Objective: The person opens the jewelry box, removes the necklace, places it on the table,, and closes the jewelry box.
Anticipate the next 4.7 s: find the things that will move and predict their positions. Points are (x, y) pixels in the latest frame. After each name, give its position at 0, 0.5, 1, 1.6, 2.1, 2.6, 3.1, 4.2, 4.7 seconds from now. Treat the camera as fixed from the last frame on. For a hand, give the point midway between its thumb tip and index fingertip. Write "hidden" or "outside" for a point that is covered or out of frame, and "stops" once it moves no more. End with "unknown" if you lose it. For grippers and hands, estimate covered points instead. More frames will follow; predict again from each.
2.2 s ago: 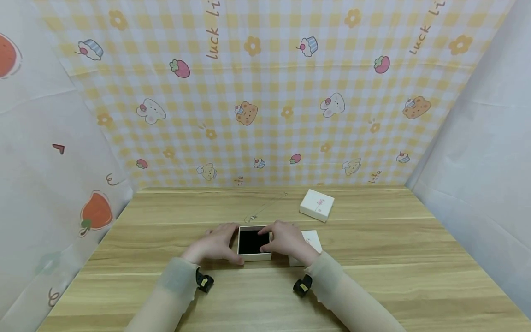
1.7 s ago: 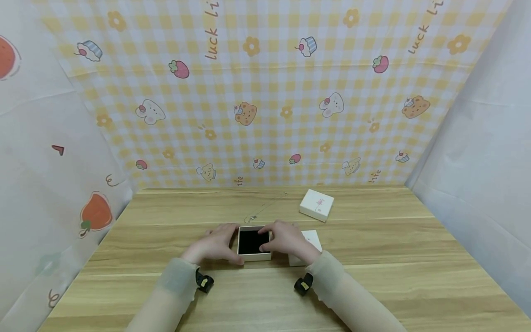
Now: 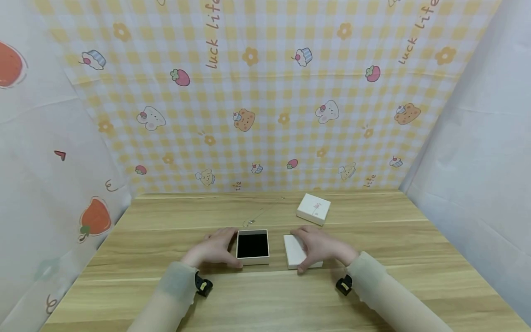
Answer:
white jewelry box base with empty black insert: (253, 248) (253, 248) (253, 248) (253, 248) (249, 250) (250, 259) (253, 261) stops
white box lid with pink print: (297, 251) (296, 251) (295, 249) (284, 238) (265, 236) (250, 239) (247, 241) (246, 243) (246, 246)
right hand: (291, 252) (291, 252) (291, 250) (277, 240) (260, 237) (245, 241) (242, 242) (241, 246) (241, 248)

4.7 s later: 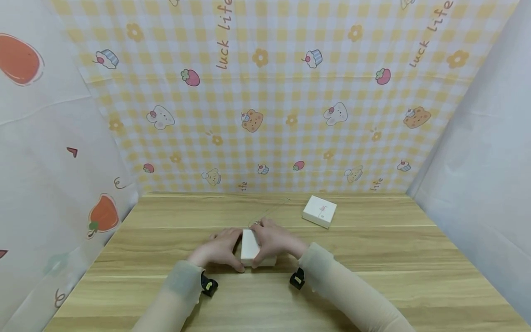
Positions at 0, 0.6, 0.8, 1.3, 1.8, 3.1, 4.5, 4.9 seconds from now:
white jewelry box base with empty black insert: (260, 264) (259, 264) (259, 264) (263, 264) (264, 263) (270, 262) (235, 253) (226, 241)
white box lid with pink print: (253, 246) (254, 248) (253, 248) (252, 247) (258, 246) (262, 247) (227, 238) (220, 227)
left hand: (242, 252) (242, 253) (242, 252) (248, 247) (256, 247) (274, 251) (236, 243) (227, 230)
right hand: (246, 248) (247, 250) (247, 251) (245, 249) (254, 247) (272, 255) unknown

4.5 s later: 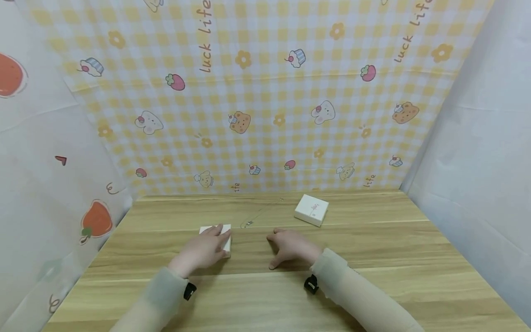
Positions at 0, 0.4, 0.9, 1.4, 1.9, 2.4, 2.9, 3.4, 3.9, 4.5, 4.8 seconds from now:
white jewelry box base with empty black insert: (222, 254) (215, 242) (214, 226) (212, 225) (206, 224) stops
white box lid with pink print: (217, 239) (210, 228) (211, 214) stops
left hand: (226, 244) (217, 231) (217, 217) (219, 212) (248, 206) (273, 211) (288, 209) (294, 210) (295, 211) (292, 213) (287, 217)

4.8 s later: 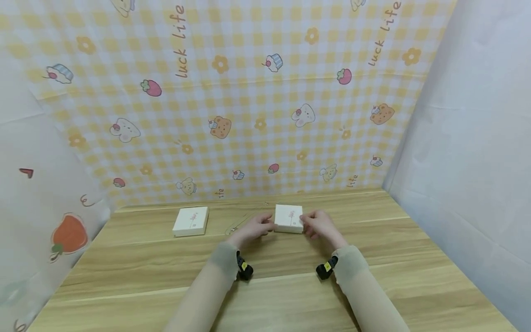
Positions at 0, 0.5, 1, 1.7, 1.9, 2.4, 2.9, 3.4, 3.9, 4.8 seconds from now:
white jewelry box base holding a silver necklace: (288, 228) (278, 237) (264, 251) (262, 253) (261, 253) (260, 253) (260, 250) (261, 242) stops
white box lid with pink print: (289, 217) (278, 225) (263, 237) (261, 239) (261, 239) (260, 239) (262, 237) (263, 227) stops
left hand: (271, 221) (258, 227) (245, 233) (243, 236) (243, 238) (244, 236) (245, 239) (247, 232) (252, 229) (252, 229)
right hand: (299, 221) (289, 231) (277, 239) (275, 232) (269, 231) (264, 240) (266, 240) (268, 230) (266, 227) (259, 226)

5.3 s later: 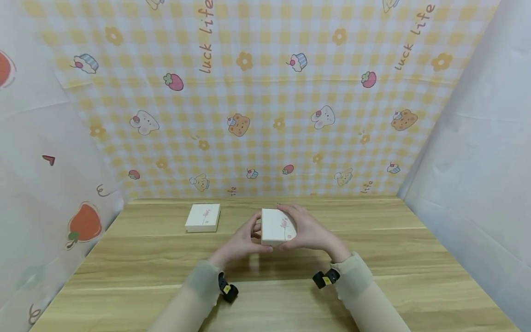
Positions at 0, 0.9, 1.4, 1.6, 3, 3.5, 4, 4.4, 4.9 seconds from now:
white jewelry box base holding a silver necklace: (276, 242) (276, 242) (276, 242) (276, 242) (270, 225) stops
white box lid with pink print: (278, 226) (278, 225) (278, 225) (278, 225) (293, 213) (305, 214) (314, 216) (323, 222) (330, 228)
left hand: (268, 231) (268, 231) (268, 231) (269, 230) (257, 226) stops
right hand: (275, 228) (275, 228) (275, 227) (275, 227) (290, 217) (301, 217) (311, 220) (322, 225) (330, 232)

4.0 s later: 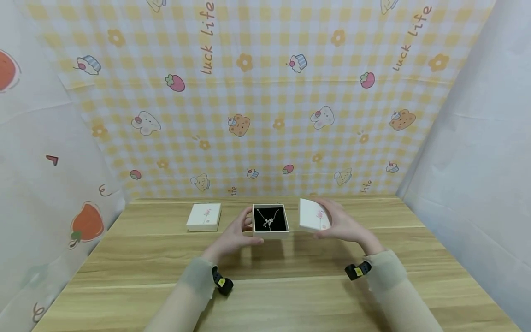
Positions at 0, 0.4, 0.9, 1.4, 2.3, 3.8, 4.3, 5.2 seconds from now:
white box lid with pink print: (314, 215) (323, 220) (330, 227) (333, 236) (334, 238) stops
right hand: (311, 218) (322, 224) (330, 231) (334, 238) (335, 241) (330, 232) (308, 223) (282, 222)

